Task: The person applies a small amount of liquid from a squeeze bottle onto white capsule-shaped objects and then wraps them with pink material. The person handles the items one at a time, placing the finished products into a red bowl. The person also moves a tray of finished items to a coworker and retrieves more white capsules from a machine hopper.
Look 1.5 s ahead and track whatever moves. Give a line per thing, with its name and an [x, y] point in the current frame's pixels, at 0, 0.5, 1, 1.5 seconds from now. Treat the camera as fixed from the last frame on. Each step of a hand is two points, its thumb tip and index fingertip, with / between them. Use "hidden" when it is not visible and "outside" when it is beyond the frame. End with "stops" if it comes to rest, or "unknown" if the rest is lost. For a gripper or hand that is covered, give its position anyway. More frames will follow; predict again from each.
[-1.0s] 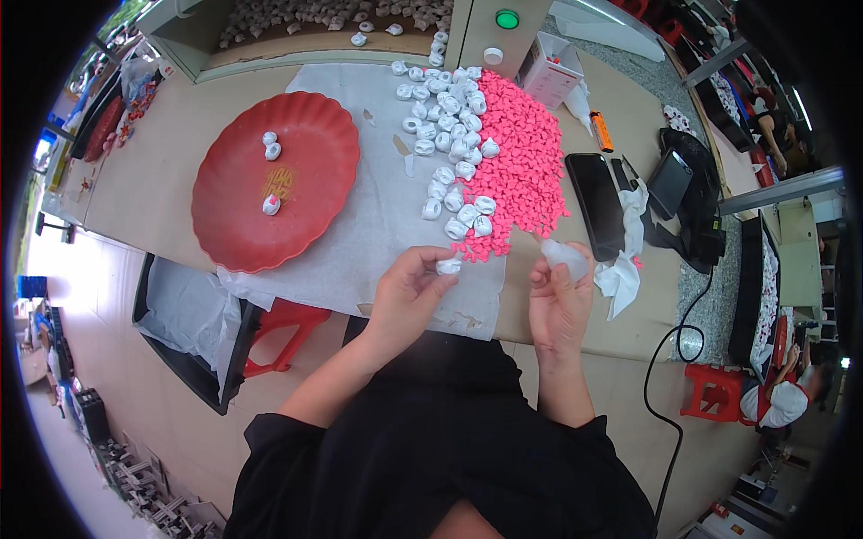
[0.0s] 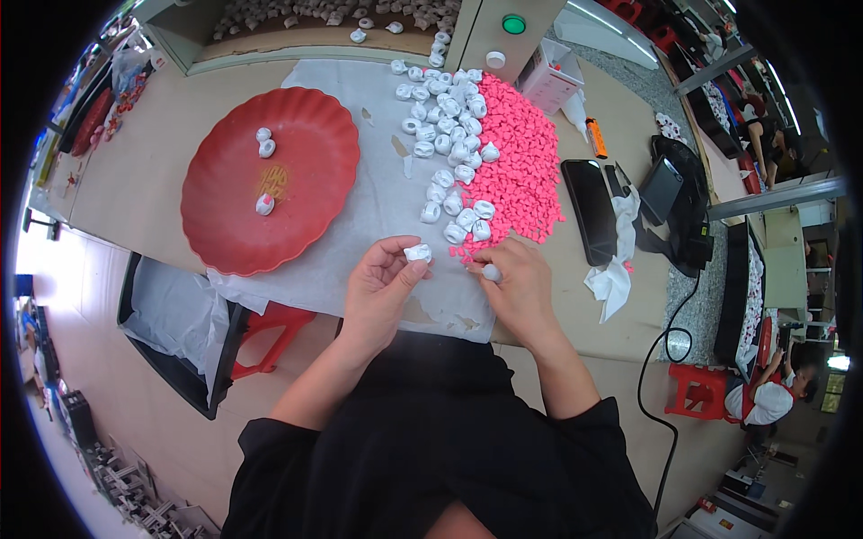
white capsule-shaped piece: [418, 253] [448, 271] [453, 282] [449, 276]
translucent squeeze bottle: [491, 272] [509, 287] [503, 284] [497, 297]
left hand: [421, 263]/[418, 241] [448, 283]/[456, 257] [448, 293]/[463, 269] [451, 287]/[462, 266]
right hand: [478, 270]/[483, 259] [470, 284]/[469, 273] stops

